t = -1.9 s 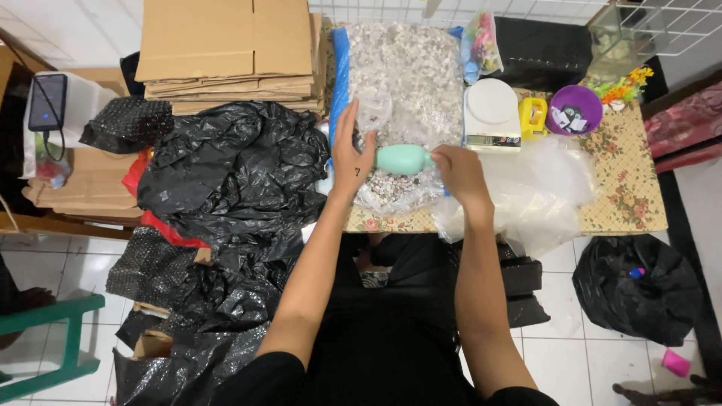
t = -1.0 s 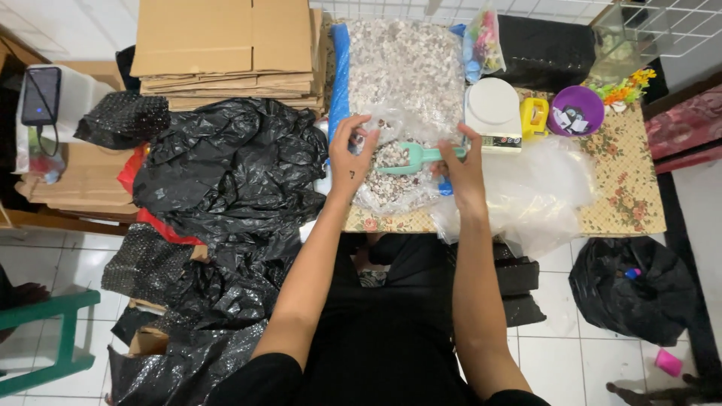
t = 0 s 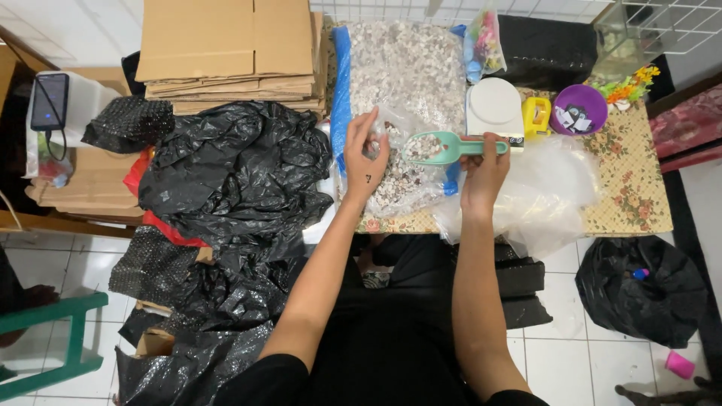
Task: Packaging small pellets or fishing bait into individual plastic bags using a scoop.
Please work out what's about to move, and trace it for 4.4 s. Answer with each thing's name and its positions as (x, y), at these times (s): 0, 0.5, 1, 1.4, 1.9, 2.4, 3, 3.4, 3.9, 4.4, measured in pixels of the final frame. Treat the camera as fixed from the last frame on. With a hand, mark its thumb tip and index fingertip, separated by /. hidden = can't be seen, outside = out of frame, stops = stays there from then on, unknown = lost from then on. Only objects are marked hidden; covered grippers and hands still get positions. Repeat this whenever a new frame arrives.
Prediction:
mint green plastic scoop: (447, 147) (432, 126) (417, 127) (408, 125) (453, 129) (452, 134) (440, 142) (404, 152) (378, 144) (423, 159)
small clear plastic bag of pellets: (385, 132) (385, 130) (382, 132) (387, 131) (387, 127) (391, 126) (386, 124) (365, 111) (364, 108) (364, 122)
left hand: (384, 134)/(377, 110) (385, 139)/(380, 111) (384, 140)/(379, 112) (383, 141)/(376, 111) (390, 143)/(371, 107) (393, 146)/(392, 126) (376, 128)/(380, 153) (350, 119)/(354, 109) (345, 120)/(350, 109) (348, 135)/(356, 125)
right hand: (491, 137)/(487, 135) (479, 117)/(472, 117) (444, 118)/(446, 119) (422, 129)/(422, 124) (501, 129)/(496, 130) (479, 127)/(478, 129) (447, 153)/(456, 136) (419, 163)/(411, 146) (400, 150)/(385, 138) (451, 158)/(435, 152)

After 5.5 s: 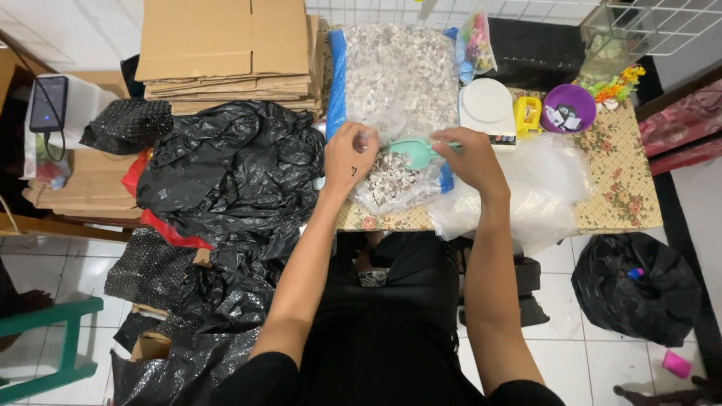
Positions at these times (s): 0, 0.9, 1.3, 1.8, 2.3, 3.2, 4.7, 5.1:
mint green plastic scoop: (417, 152) (424, 148) (449, 139) (411, 132) (426, 133) (433, 153) (448, 125) (420, 116)
small clear plastic bag of pellets: (370, 135) (377, 133) (381, 136) (384, 137) (384, 137) (385, 136) (378, 135) (379, 130)
left hand: (379, 135)/(371, 137) (374, 134)/(380, 128) (379, 138)/(380, 118) (381, 140)/(382, 115) (382, 141)/(382, 117) (381, 138)/(384, 116) (377, 132)/(379, 119) (380, 136)/(376, 114)
right hand: (431, 147)/(429, 137) (457, 124)/(447, 137) (494, 123)/(477, 134) (429, 123)/(426, 128) (446, 131)/(440, 134) (456, 129)/(450, 146) (492, 104)/(480, 118) (440, 106)/(440, 114)

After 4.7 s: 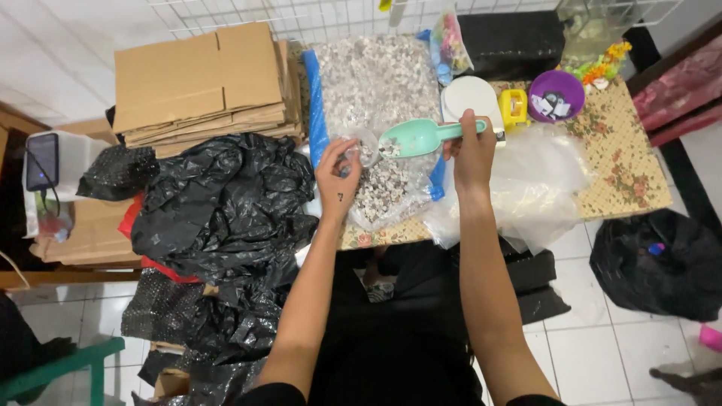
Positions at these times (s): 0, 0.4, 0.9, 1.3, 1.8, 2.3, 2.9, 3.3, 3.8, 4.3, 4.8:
mint green plastic scoop: (426, 135) (394, 134) (426, 161) (394, 171) (413, 167) (398, 143) (418, 175) (399, 175) stops
small clear plastic bag of pellets: (359, 155) (358, 150) (361, 150) (358, 150) (356, 151) (359, 153) (361, 151) (369, 141) (397, 127) (419, 130) (414, 123)
left hand: (357, 152)/(357, 138) (360, 156)/(353, 134) (355, 155)/(351, 135) (347, 151)/(341, 133) (348, 152)/(343, 134) (357, 155)/(353, 134) (353, 154)/(354, 132) (360, 152)/(361, 121) (380, 136)/(391, 99) (399, 129)/(423, 96) (391, 107)/(411, 88)
right hand: (469, 108)/(460, 123) (414, 120)/(415, 127) (460, 127)/(452, 142) (414, 139)/(412, 153) (450, 140)/(441, 154) (434, 128)/(430, 136) (448, 162)/(458, 164) (424, 150)/(428, 154) (405, 139)/(414, 113) (430, 117)/(431, 103) (428, 104)/(429, 91)

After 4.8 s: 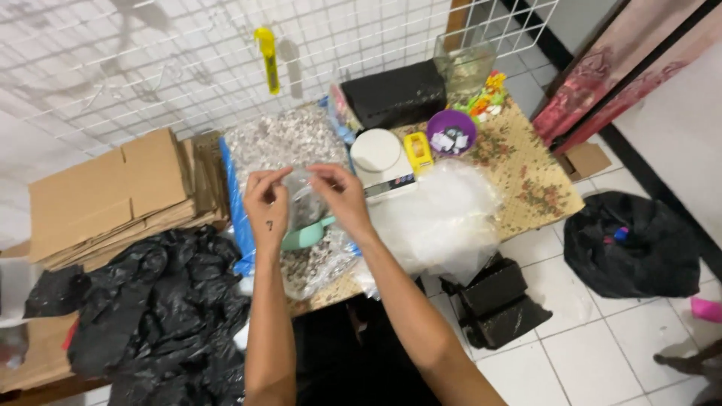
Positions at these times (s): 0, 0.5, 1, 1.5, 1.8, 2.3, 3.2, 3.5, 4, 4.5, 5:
small clear plastic bag of pellets: (300, 196) (262, 186) (243, 184) (276, 188) (317, 177) (455, 173) (428, 170) (427, 170) (443, 172) (443, 180) (443, 178)
left hand: (276, 187)/(288, 167) (260, 179)/(265, 153) (244, 187)/(241, 156) (271, 168)/(268, 136) (289, 150)/(281, 121) (408, 205)/(403, 186) (402, 232)/(401, 213) (407, 210)/(401, 192) (404, 200)/(402, 184) (405, 214)/(402, 199) (346, 176)/(348, 167)
right hand: (307, 178)/(306, 166) (280, 162)/(283, 150) (258, 157)/(263, 144) (276, 211)/(270, 189) (347, 176)/(340, 170) (467, 162)/(472, 153) (433, 163)/(440, 151) (438, 164)/(444, 153) (454, 166)/(461, 156) (463, 169)/(466, 161) (465, 168)/(467, 168)

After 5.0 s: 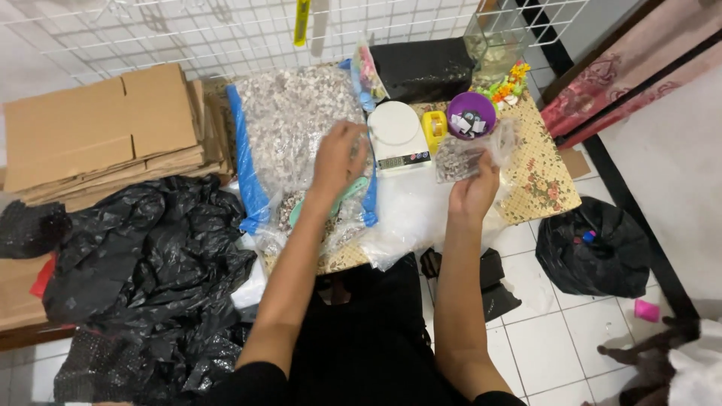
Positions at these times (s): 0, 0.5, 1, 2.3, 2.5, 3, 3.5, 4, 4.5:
mint green plastic scoop: (336, 197) (336, 197) (336, 197) (336, 197) (336, 197) (340, 190) (292, 140) (287, 161) (287, 161)
small clear plastic bag of pellets: (467, 156) (453, 143) (412, 109) (416, 118) (417, 118) (417, 117) (416, 121) (384, 167) (344, 174)
left hand: (367, 142)/(370, 132) (371, 152)/(370, 138) (364, 154)/(364, 143) (356, 155)/(359, 146) (352, 154)/(356, 146) (354, 193)/(352, 181) (330, 136)/(337, 123) (399, 210)/(373, 159) (353, 186)/(340, 183)
right hand: (487, 149)/(488, 149) (473, 134)/(477, 128) (424, 102)/(428, 100) (465, 123)/(489, 109) (435, 123)/(437, 117) (430, 119)/(440, 106) (435, 103)/(433, 101) (394, 135)/(388, 128) (335, 192)/(336, 162)

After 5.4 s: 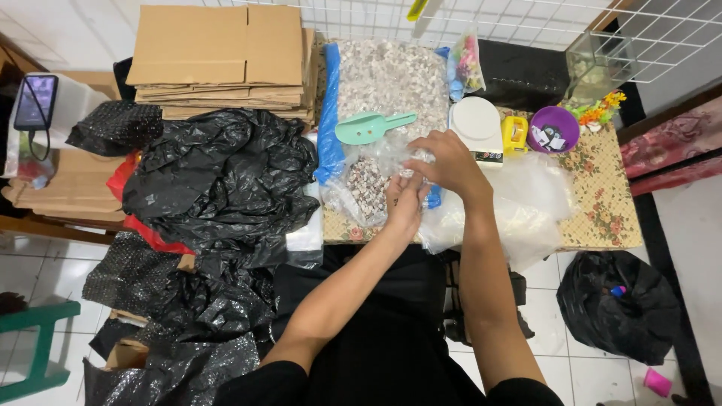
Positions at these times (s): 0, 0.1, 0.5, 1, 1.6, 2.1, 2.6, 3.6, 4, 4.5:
left hand: (423, 168)/(416, 163) (423, 171)/(417, 169) (422, 167)/(419, 169) (429, 177)/(421, 175) (424, 171)/(413, 160) (428, 174)/(412, 158) (426, 172)/(400, 161) (426, 181)/(417, 173) (432, 177)/(407, 163) (427, 176)/(397, 159)
right hand: (407, 168)/(408, 151) (406, 169)/(406, 152) (397, 159)/(396, 146) (395, 156)/(404, 156) (394, 151)/(400, 151) (404, 151)/(408, 154) (404, 150)/(407, 152) (400, 153)/(401, 152) (390, 177)/(394, 157) (395, 154)/(399, 156)

